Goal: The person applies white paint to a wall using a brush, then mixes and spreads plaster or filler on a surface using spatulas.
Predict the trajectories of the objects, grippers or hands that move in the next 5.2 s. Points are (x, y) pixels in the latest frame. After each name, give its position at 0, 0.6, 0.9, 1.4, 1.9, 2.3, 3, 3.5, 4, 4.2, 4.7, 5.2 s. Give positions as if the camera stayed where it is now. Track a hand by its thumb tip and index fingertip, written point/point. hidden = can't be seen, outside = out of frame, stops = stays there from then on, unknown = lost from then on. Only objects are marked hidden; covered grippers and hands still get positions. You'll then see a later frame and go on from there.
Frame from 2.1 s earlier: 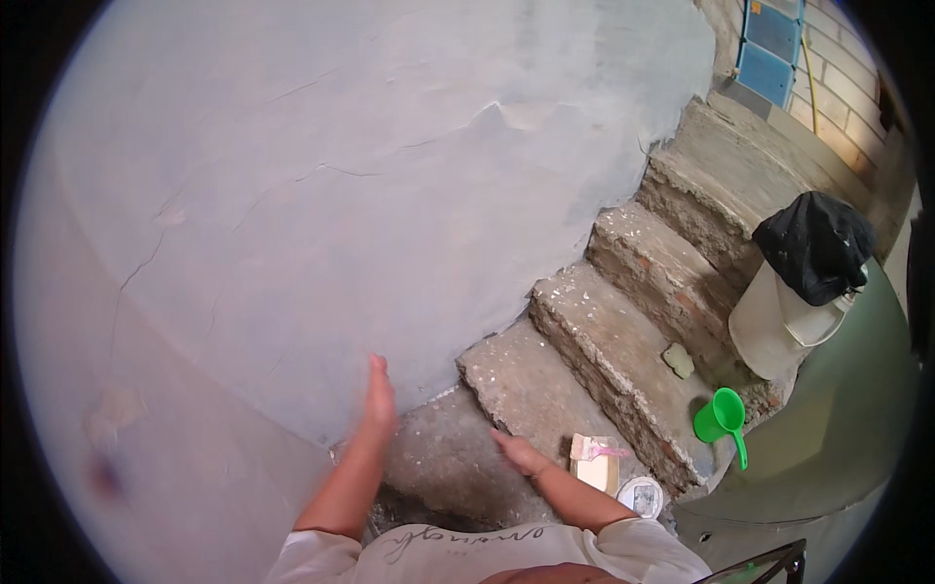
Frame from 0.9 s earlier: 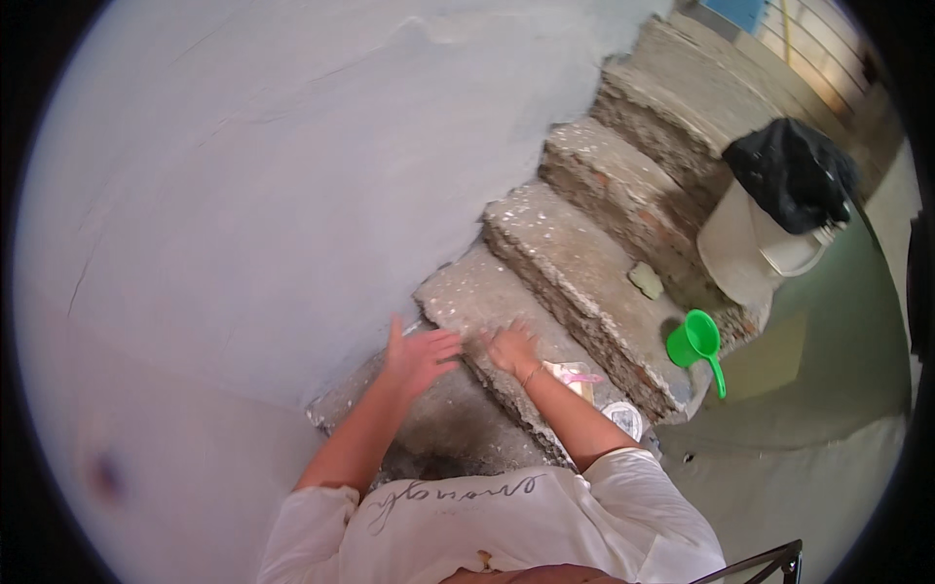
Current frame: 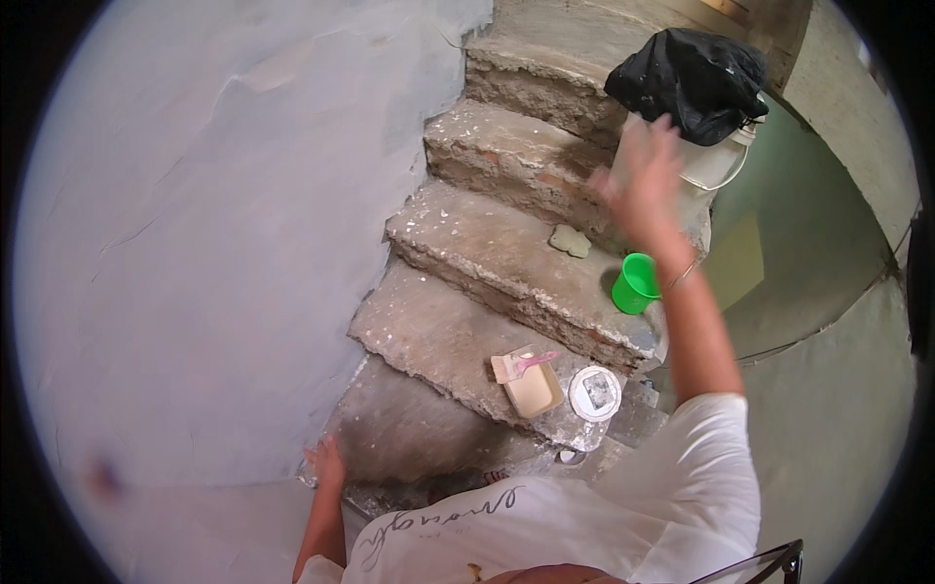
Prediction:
black plastic bag: (690, 83) (683, 83) (678, 83) (668, 80) (678, 83) (684, 80) (686, 88) stops
dark-framed eyeglasses: hidden hidden hidden hidden hidden hidden hidden hidden hidden hidden outside (444, 463)
left hand: (332, 435)/(323, 438) (461, 360)/(443, 343) (624, 176)/(612, 149) (708, 115)/(690, 72) (691, 150)/(692, 119) (685, 134)/(678, 130) (538, 302)/(533, 266) (382, 502)/(368, 490) (284, 452)/(265, 438) outside unknown
right hand: (600, 179)/(628, 128) (714, 70)/(716, 68) (707, 62)/(719, 68) (716, 69)/(725, 73) (712, 63)/(721, 69) (714, 86)/(743, 72) (702, 197)/(705, 184) (609, 364)/(602, 358) (596, 381)/(600, 365) (780, 509)/(809, 449) unknown

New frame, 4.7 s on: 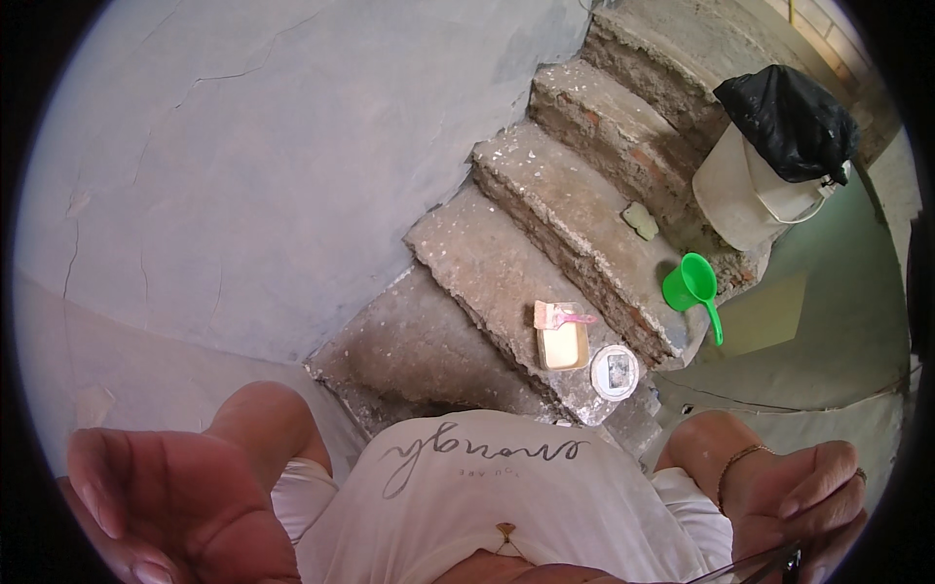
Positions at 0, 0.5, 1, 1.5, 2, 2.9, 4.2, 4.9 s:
dark-framed eyeglasses: (774, 559) (553, 323) (635, 334) (616, 340) (615, 340) hidden (589, 353) (593, 350)
left hand: outside (421, 312)/(408, 294) (390, 400)/(389, 379) (424, 517)/(474, 535) (450, 542)/(482, 555) (454, 387)/(464, 391) (470, 565)/(468, 546) (461, 506)/(453, 478)

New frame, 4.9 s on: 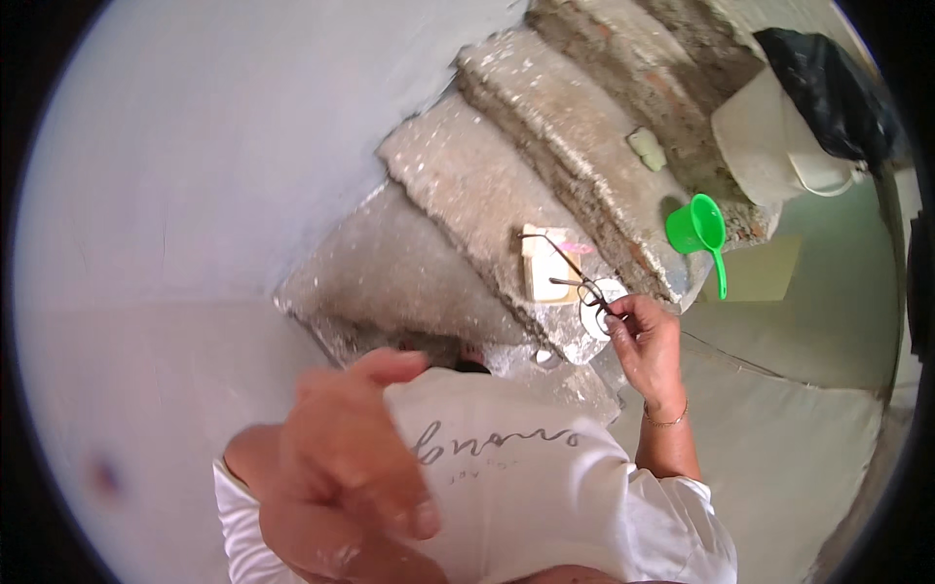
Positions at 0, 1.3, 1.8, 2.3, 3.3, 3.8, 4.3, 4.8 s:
pink-handled paintbrush: (557, 245) (557, 245) (557, 245) (557, 245) (557, 245) (545, 246) (568, 261) (562, 268)
dark-framed eyeglasses: (596, 299) (675, 516) hidden hidden hidden hidden hidden hidden
left hand: (447, 570)/(434, 551) (500, 571)/(449, 563) unknown
right hand: (616, 322)/(618, 315) (761, 554)/(775, 555) unknown

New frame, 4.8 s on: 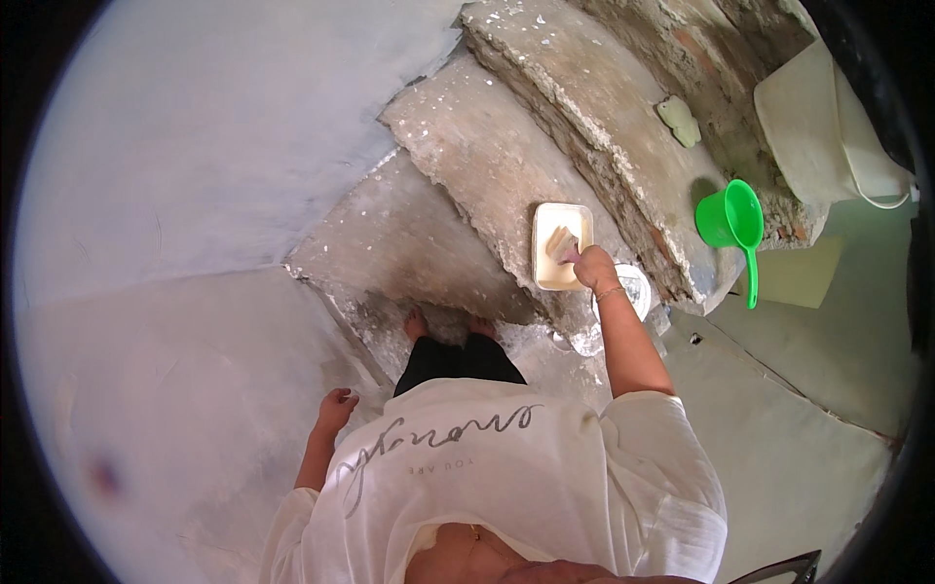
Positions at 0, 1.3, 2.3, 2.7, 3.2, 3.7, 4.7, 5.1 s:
pink-handled paintbrush: (570, 251) (587, 276) (648, 264) (381, 110) hidden hidden hidden (80, 263)
left hand: (357, 399)/(348, 394) (347, 369)/(338, 365) (355, 363)/(351, 369) (374, 369)/(367, 371) (380, 358)/(380, 366) (382, 351)/(382, 353) (401, 398)/(399, 397) (403, 401)/(402, 401)
right hand: (567, 257)/(580, 264) (603, 290)/(594, 285) (658, 259)/(647, 249) (567, 162)/(567, 107) unknown

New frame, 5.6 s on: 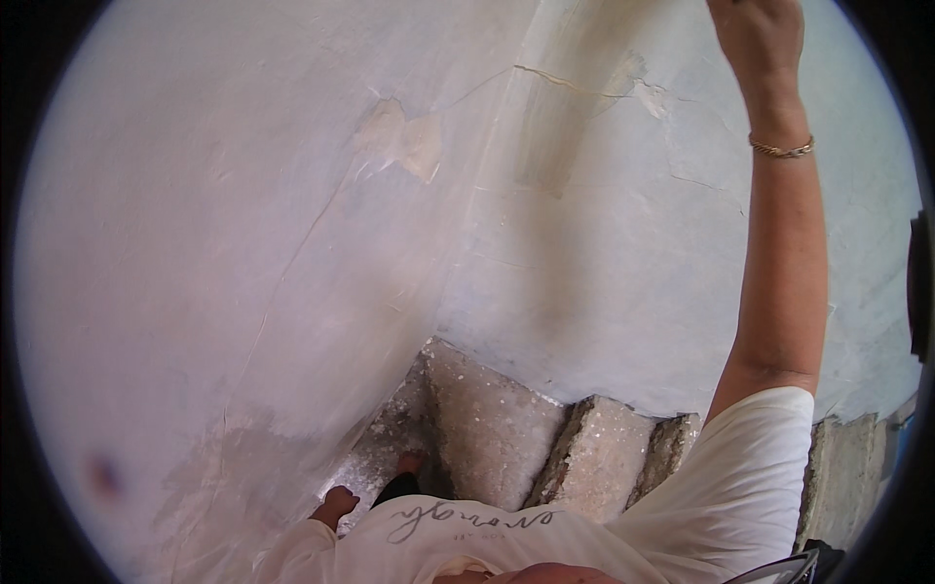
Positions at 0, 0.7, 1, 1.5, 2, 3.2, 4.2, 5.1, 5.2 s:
pink-handled paintbrush: (566, 165) (610, 150) (786, 56) (549, 252) (708, 16) (488, 231) (484, 214) (573, 158) (574, 81)
left hand: (357, 502)/(348, 502) (354, 505)/(346, 508) (355, 503)/(348, 507) (347, 508)/(338, 511) (355, 502)/(348, 511) (350, 514)/(345, 524) (353, 514)/(349, 521) (346, 519)/(340, 526) (346, 517)/(341, 524)
right hand: outside (624, 163)/(616, 154) (756, 64)/(755, 43) (555, 258)/(545, 252) (703, 52)/(697, 33) (485, 262)/(481, 255) (489, 239)/(483, 226) (587, 238)/(612, 218) (588, 184)/(615, 162)

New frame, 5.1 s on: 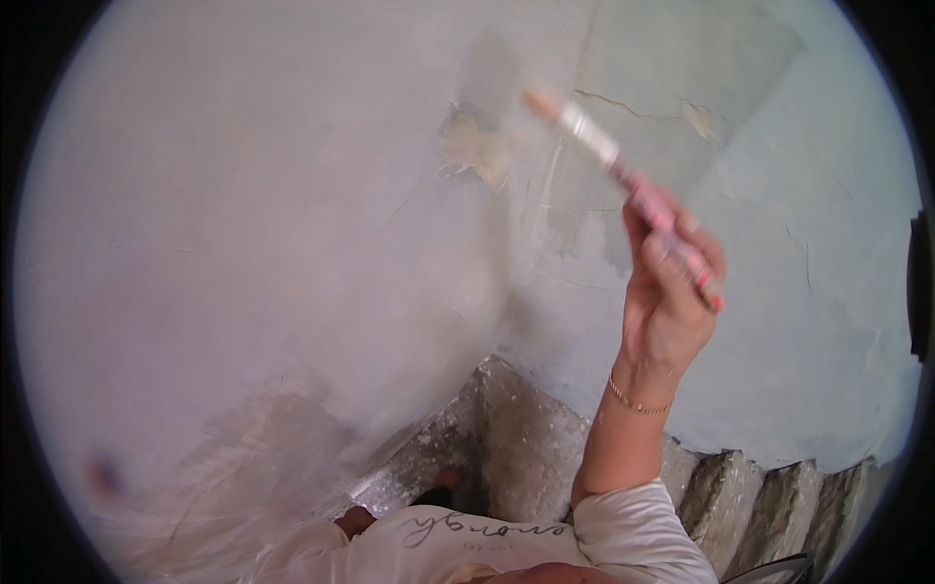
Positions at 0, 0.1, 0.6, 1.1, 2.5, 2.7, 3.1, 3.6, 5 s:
pink-handled paintbrush: (621, 172) (616, 104) (475, 304) (505, 102) (626, 473) (632, 507) outside outside outside
left hand: (377, 520)/(370, 526) (378, 519)/(371, 525) (377, 519)/(369, 525) (386, 513)/(377, 519) (545, 423)/(559, 384) (517, 482)/(532, 452) (472, 506)/(486, 485) (479, 496)/(493, 477) (512, 481)/(530, 469)
right hand: (634, 244)/(655, 225) (632, 193)/(655, 173) (511, 314)/(509, 299) (548, 175)/(560, 152) (637, 480)/(637, 476) (643, 515)/(641, 514) outside outside outside

